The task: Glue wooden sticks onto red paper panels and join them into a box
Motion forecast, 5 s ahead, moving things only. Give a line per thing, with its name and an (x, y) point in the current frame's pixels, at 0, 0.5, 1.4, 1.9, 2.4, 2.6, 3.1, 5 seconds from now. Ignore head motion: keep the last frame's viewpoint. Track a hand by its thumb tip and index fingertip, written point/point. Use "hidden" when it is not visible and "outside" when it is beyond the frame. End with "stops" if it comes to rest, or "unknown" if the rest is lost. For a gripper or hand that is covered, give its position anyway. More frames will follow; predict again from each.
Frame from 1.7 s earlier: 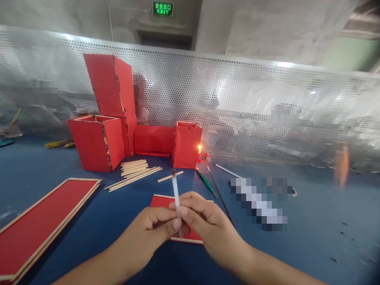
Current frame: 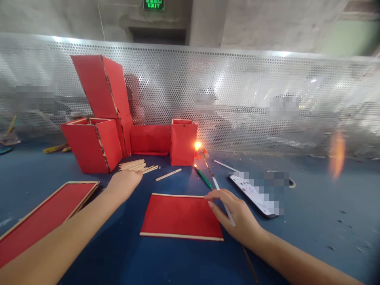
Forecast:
translucent hot glue stick: (223, 202) (218, 202) (217, 207) (222, 212) (218, 208) (211, 211) (211, 203) (221, 204)
red paper panel with two stick edges: (182, 216) (181, 222) (182, 223) (175, 226) (185, 230) (185, 230) (187, 225) (186, 225)
right hand: (212, 203)/(205, 202) (211, 205)/(203, 203) (212, 207)/(201, 203) (213, 210)/(204, 210) (203, 219)/(197, 208) (200, 249)/(194, 205) (202, 240)/(196, 196) (210, 210)/(203, 200)

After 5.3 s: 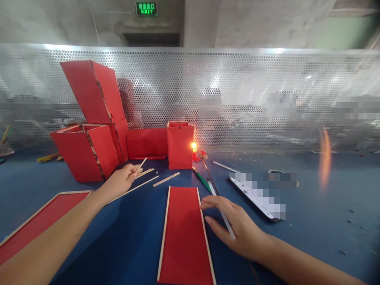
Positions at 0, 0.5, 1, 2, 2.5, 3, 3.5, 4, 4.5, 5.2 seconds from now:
translucent hot glue stick: (221, 209) (228, 216) (213, 235) (214, 240) (213, 256) (213, 258) (202, 261) (234, 214) (224, 213) (241, 221)
red paper panel with two stick edges: (185, 232) (185, 232) (185, 232) (185, 232) (185, 232) (185, 232) (184, 234) (182, 248) (146, 280) (208, 267)
short wooden stick: (140, 167) (195, 228) (189, 249) (178, 264) (175, 276) (177, 279) (177, 284) (202, 212) (195, 212) (205, 229)
left hand: (141, 174)/(140, 170) (177, 225)/(183, 234) (176, 246)/(183, 255) outside/(165, 266) outside/(156, 280) (159, 273)/(160, 282) outside/(157, 283) (157, 230)/(171, 231) (157, 247)/(176, 246) (191, 199)/(192, 203)
right hand: (211, 217)/(202, 205) (211, 217)/(205, 214) (200, 249)/(200, 254) (198, 261)/(201, 262) (201, 276)/(201, 279) (203, 276)/(203, 283) outside (211, 223)/(218, 221) (202, 227)/(207, 218) (215, 234)/(223, 229)

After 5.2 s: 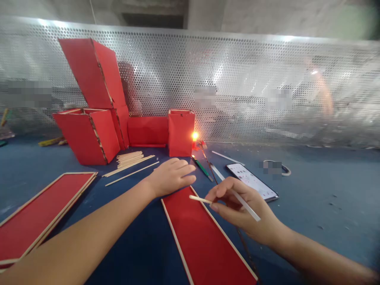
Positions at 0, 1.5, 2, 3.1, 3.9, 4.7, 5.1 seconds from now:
translucent hot glue stick: (235, 193) (225, 221) (229, 231) (239, 231) (236, 226) (244, 200) (239, 197)
red paper panel with two stick edges: (203, 238) (191, 217) (188, 215) (188, 215) stops
short wooden stick: (203, 200) (199, 247) (201, 255) (205, 254) (207, 253) (148, 178) (147, 177)
left hand: (190, 180)/(191, 184) (175, 213)/(177, 217) (178, 243)/(177, 240) (185, 259)/(189, 265) (187, 260)/(188, 262) (139, 179)/(134, 182) (136, 156)/(135, 156)
right hand: (212, 203)/(219, 200) (210, 242)/(211, 243) (213, 243)/(217, 254) (226, 241)/(222, 251) (224, 233)/(228, 247) (228, 206)/(220, 197) (226, 201)/(218, 197)

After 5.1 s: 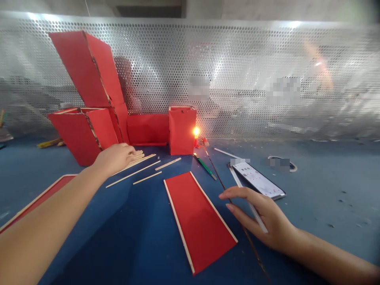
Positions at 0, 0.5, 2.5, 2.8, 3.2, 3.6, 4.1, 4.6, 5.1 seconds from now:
translucent hot glue stick: (247, 199) (248, 198) (243, 231) (246, 225) (249, 222) (238, 231) stops
red paper panel with two stick edges: (196, 218) (196, 218) (194, 213) (193, 210) (189, 208) stops
short wooden stick: hidden hidden (213, 254) (210, 248) (197, 244) stops
right hand: (233, 203)/(224, 198) (231, 204)/(224, 199) (232, 240)/(229, 249) (237, 241)/(227, 241) (238, 238)/(237, 243) (222, 240)/(221, 247) (224, 234)/(226, 247) (224, 233)/(230, 248) (222, 234)/(218, 239)

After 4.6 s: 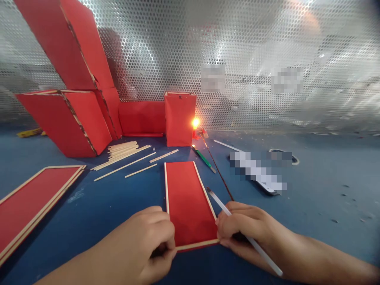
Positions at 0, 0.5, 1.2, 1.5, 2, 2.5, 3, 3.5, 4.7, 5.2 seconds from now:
translucent hot glue stick: (244, 231) (243, 231) (241, 232) (247, 227) (250, 217) (239, 242) (250, 240) (249, 99) (203, 127) hidden
short wooden stick: (197, 245) (197, 245) (197, 245) (199, 245) (196, 246) (195, 248) (205, 265) (183, 168) stops
left hand: (162, 245)/(164, 262) (164, 248)/(166, 259) (167, 248)/(164, 260) (175, 251)/(169, 251) (170, 231)/(169, 244) (172, 240)/(172, 254) (198, 283)/(191, 281) (184, 176)/(184, 175) (181, 173)/(182, 178) (181, 174)/(182, 178)
right hand: (225, 234)/(232, 252) (223, 235)/(218, 242) (224, 235)/(221, 246) (231, 236)/(217, 230) (231, 227)/(221, 216) (226, 249)/(216, 259) (235, 253)/(228, 271) (254, 94)/(245, 94) (205, 122)/(202, 124) (204, 123)/(203, 123)

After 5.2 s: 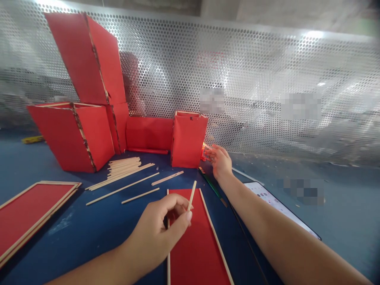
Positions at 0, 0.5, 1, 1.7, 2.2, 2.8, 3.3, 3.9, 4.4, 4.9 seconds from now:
translucent hot glue stick: hidden hidden hidden (210, 148) (210, 149) (210, 149) (210, 149) (214, 149) (253, 176) (253, 235)
short wooden stick: (191, 200) (191, 200) (191, 200) (191, 200) (191, 200) (191, 200) (191, 200) (192, 200) (186, 212) (205, 243)
left hand: (189, 214)/(190, 218) (189, 213)/(190, 219) (190, 211)/(189, 219) (189, 211)/(190, 217) (189, 212)/(189, 218) (189, 212)/(190, 216) (189, 212)/(190, 217) (190, 211)/(190, 215) (192, 214)/(189, 215) (214, 243)/(205, 247)
right hand: (214, 144)/(211, 145) (214, 145)/(213, 145) (215, 145)/(213, 145) (214, 145)/(212, 145) (215, 145)/(212, 145) (214, 145)/(212, 145) (215, 145)/(212, 145) (218, 143)/(215, 144) (242, 176)/(240, 170) (238, 235)/(229, 233)

